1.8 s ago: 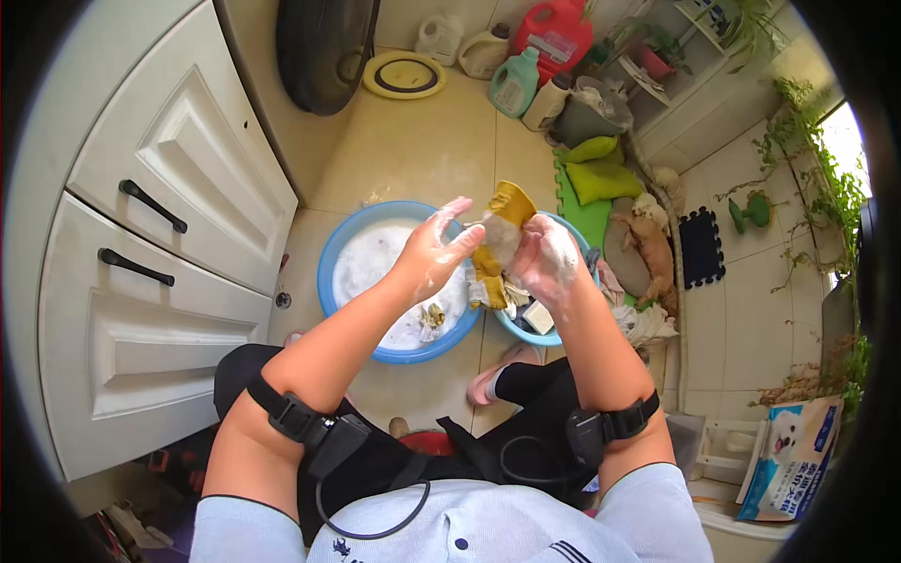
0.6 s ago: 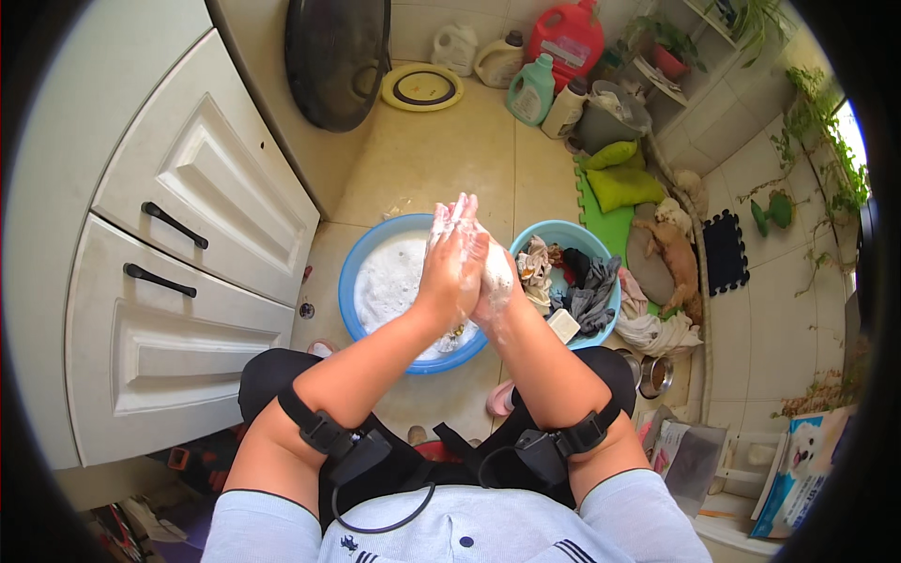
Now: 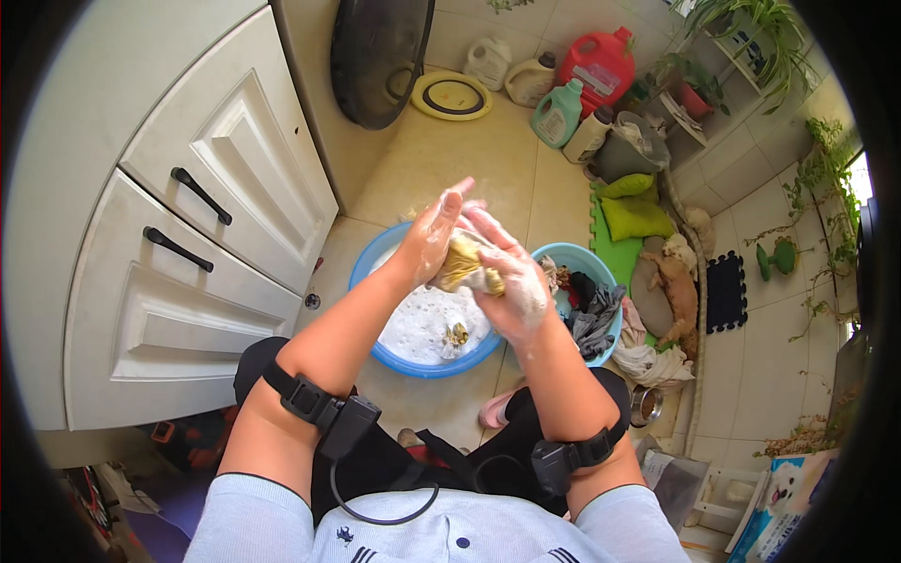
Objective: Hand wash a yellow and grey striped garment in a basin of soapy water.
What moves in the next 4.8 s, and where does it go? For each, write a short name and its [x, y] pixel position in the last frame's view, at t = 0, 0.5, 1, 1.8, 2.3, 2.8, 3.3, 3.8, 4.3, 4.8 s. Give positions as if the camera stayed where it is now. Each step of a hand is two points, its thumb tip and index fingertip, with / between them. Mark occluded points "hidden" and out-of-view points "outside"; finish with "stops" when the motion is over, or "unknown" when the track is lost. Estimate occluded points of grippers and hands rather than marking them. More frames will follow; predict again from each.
yellow and grey sock: [466, 263] [475, 263] [488, 245] hidden hidden hidden [461, 244] [498, 241] [512, 240] hidden
left hand: [454, 190]/[473, 191] [444, 224]/[435, 228] [453, 219]/[443, 228] [499, 234]/[482, 252] [479, 226]/[462, 248] [483, 229]/[461, 248] [441, 182]/[433, 211] [463, 215]/[460, 224] [521, 244]/[494, 242] [491, 223]/[488, 190]
right hand: [487, 241]/[471, 210] [510, 254]/[498, 250] [546, 222]/[529, 220] [484, 219]/[465, 227] [488, 223]/[475, 239] [485, 223]/[466, 225] [482, 254]/[466, 245] [566, 206]/[541, 207] [530, 207]/[508, 212] [506, 218]/[491, 192]

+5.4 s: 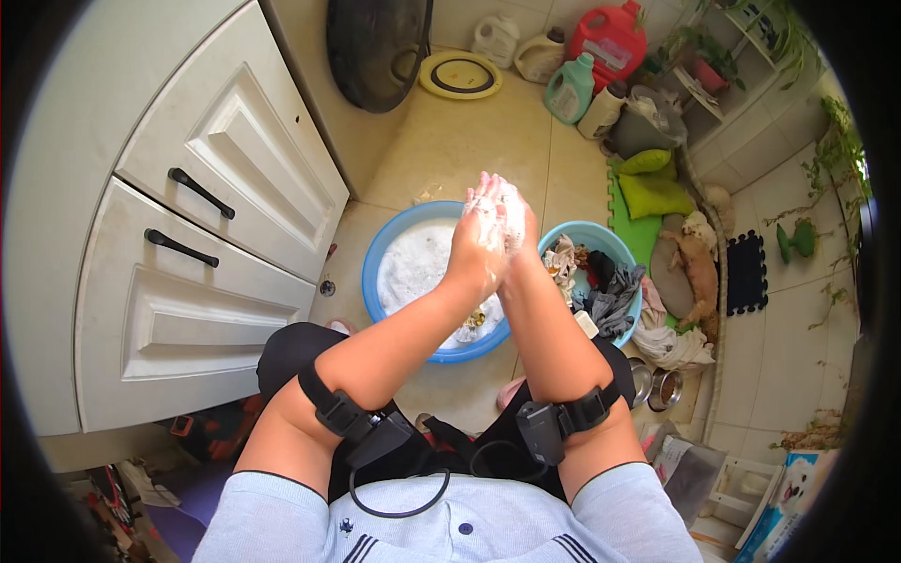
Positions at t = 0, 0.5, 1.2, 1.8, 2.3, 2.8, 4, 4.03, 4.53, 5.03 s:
yellow and grey sock: hidden hidden hidden hidden [460, 221] [461, 234] [457, 214] [456, 216] [451, 204] [483, 223]
left hand: [489, 195]/[491, 179] [480, 189]/[483, 176] [470, 182]/[474, 175] [494, 207]/[490, 188] [424, 146]/[454, 156] [479, 184]/[484, 177] [448, 162]/[456, 169] [450, 163]/[455, 170] [427, 152]/[429, 161] [475, 195]/[472, 188]
right hand: [502, 181]/[483, 177] [482, 195]/[461, 193] [469, 198]/[452, 202] [501, 194]/[480, 185] [484, 202]/[471, 217] [462, 206]/[460, 198] [484, 186]/[474, 179] [482, 189]/[473, 182] [487, 193]/[481, 186] [505, 179]/[483, 175]

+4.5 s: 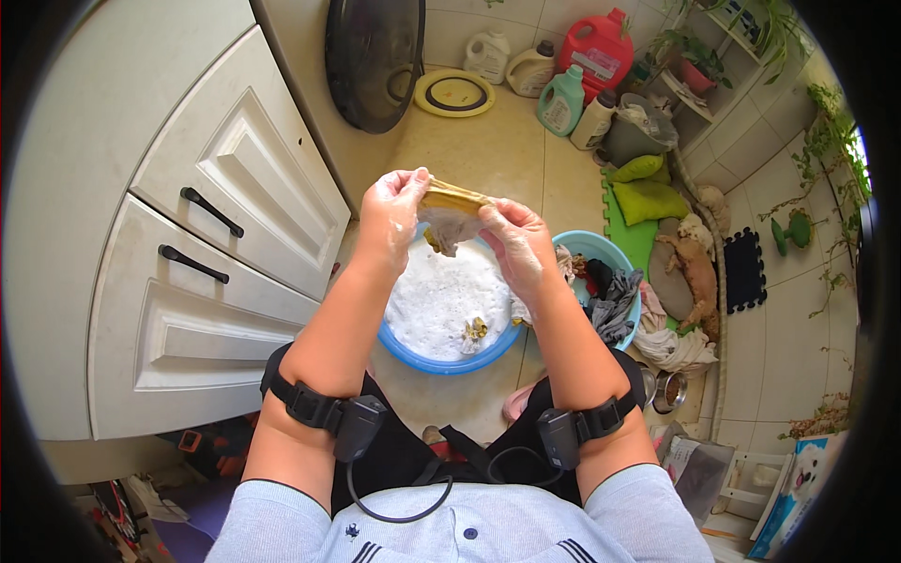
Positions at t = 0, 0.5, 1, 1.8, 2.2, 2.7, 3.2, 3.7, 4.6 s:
yellow and grey sock: [452, 220] [482, 236] [479, 233] [496, 245] [493, 238] hidden hidden hidden hidden
left hand: [427, 171]/[430, 180] [474, 211]/[471, 204] [449, 191]/[453, 191] [487, 221]/[484, 221] [488, 190]/[484, 215] [483, 187]/[472, 219] [499, 201]/[486, 210] [521, 227]/[519, 232] [530, 235]/[522, 230]
right hand: [485, 208]/[479, 202] [502, 194]/[481, 191] [502, 194]/[483, 199] [545, 180]/[516, 200] [533, 182]/[511, 204] [490, 215]/[468, 229] [481, 219]/[456, 221] [484, 223]/[460, 226] [482, 234]/[458, 234]

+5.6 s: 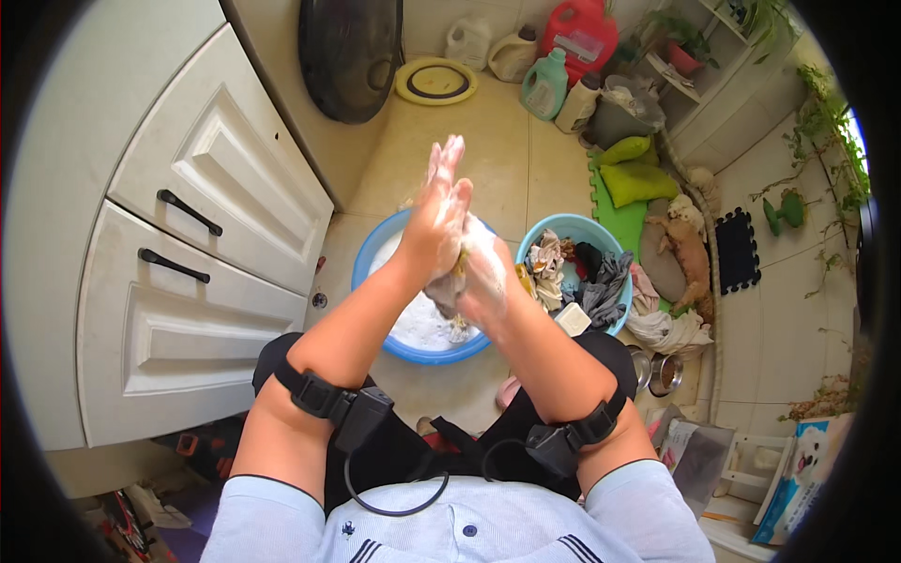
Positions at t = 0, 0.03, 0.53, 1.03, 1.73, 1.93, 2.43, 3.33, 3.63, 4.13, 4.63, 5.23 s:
yellow and grey sock: [448, 286] [451, 293] [499, 234] [504, 229] [479, 241] [472, 244] [454, 253] [457, 220] [511, 230] [471, 257] [460, 237] [490, 240]
left hand: [487, 200]/[495, 167] [482, 198]/[491, 168] [493, 230]/[494, 207] [483, 213]/[483, 217] [501, 205]/[481, 231] [507, 221]/[484, 244] [461, 173]/[449, 207] [439, 162]/[447, 170] [506, 219]/[481, 235] [485, 199]/[472, 223] [424, 154]/[431, 184] [428, 199]/[448, 217]
right hand: [483, 213]/[459, 200] [462, 212]/[437, 209] [531, 175]/[513, 204] [545, 166]/[530, 197] [497, 188]/[474, 205] [484, 192]/[464, 207] [475, 188]/[457, 223] [477, 235]/[462, 234] [522, 196]/[503, 204] [491, 197]/[463, 212] [497, 194]/[459, 209] [542, 248]/[527, 228]

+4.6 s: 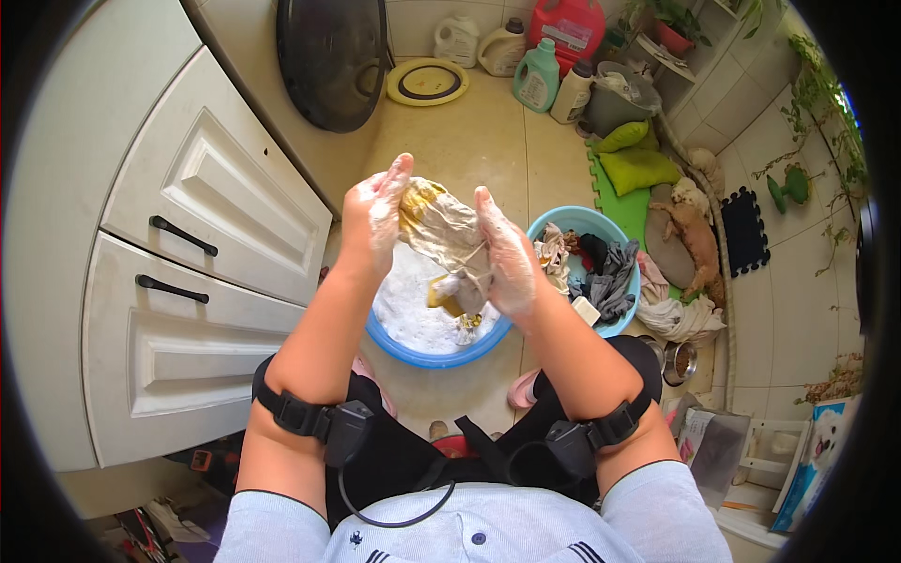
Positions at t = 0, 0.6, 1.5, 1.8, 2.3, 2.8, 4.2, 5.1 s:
yellow and grey sock: [448, 239] [480, 240] [497, 267] [464, 239] [455, 247] [461, 262] [462, 245] [476, 235]
left hand: [402, 157]/[413, 187] [410, 203]/[434, 219] [475, 273]/[479, 277] [424, 210]/[434, 216] [446, 225]/[450, 232] [453, 237]/[456, 247] [430, 226]/[440, 232] [444, 229]/[456, 234]
right hand: [482, 191]/[444, 211] [535, 244]/[518, 224] [523, 243]/[538, 222] [499, 262]/[499, 251] [487, 250]/[495, 245] [486, 260]/[487, 261] [507, 227]/[490, 225] [517, 194]/[497, 190]

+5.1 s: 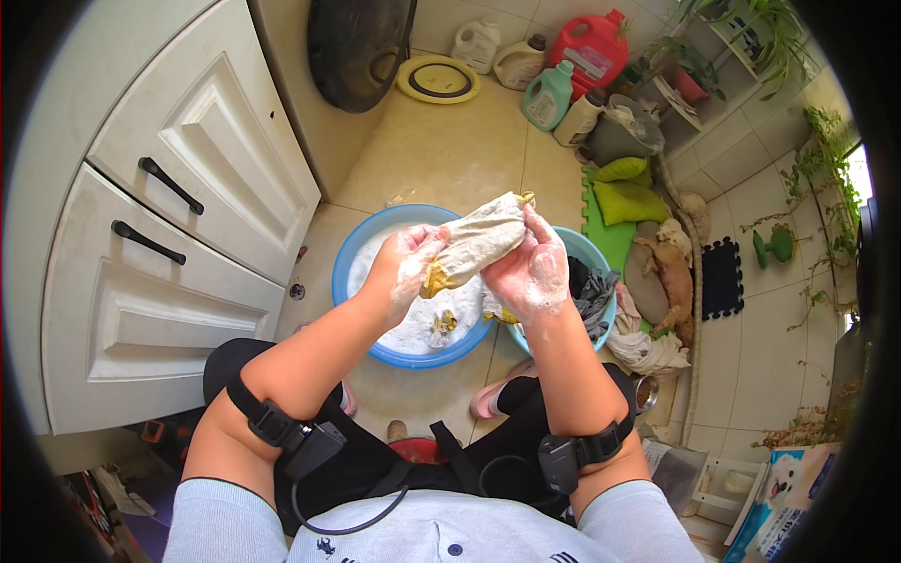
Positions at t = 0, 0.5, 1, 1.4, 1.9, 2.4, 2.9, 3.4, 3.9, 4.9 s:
yellow and grey sock: [477, 241] [476, 230] [473, 213] [457, 234] [471, 222] [454, 243] [439, 262] [441, 238] [450, 235] [471, 223]
left hand: [447, 229]/[456, 236] [439, 213]/[441, 233] [487, 209]/[483, 215] [464, 196]/[479, 185] [518, 254]/[541, 234] [498, 235]/[511, 233] [449, 177]/[463, 175] [441, 182]/[458, 183] [497, 251]/[519, 237] [403, 220]/[410, 220]
right hand: [525, 208]/[506, 200] [525, 195]/[499, 196] [495, 202]/[470, 200] [469, 215]/[447, 206] [498, 210]/[472, 195] [473, 211]/[457, 195] [445, 219]/[423, 213] [442, 232]/[424, 229] [464, 208]/[444, 204] [528, 202]/[532, 191]

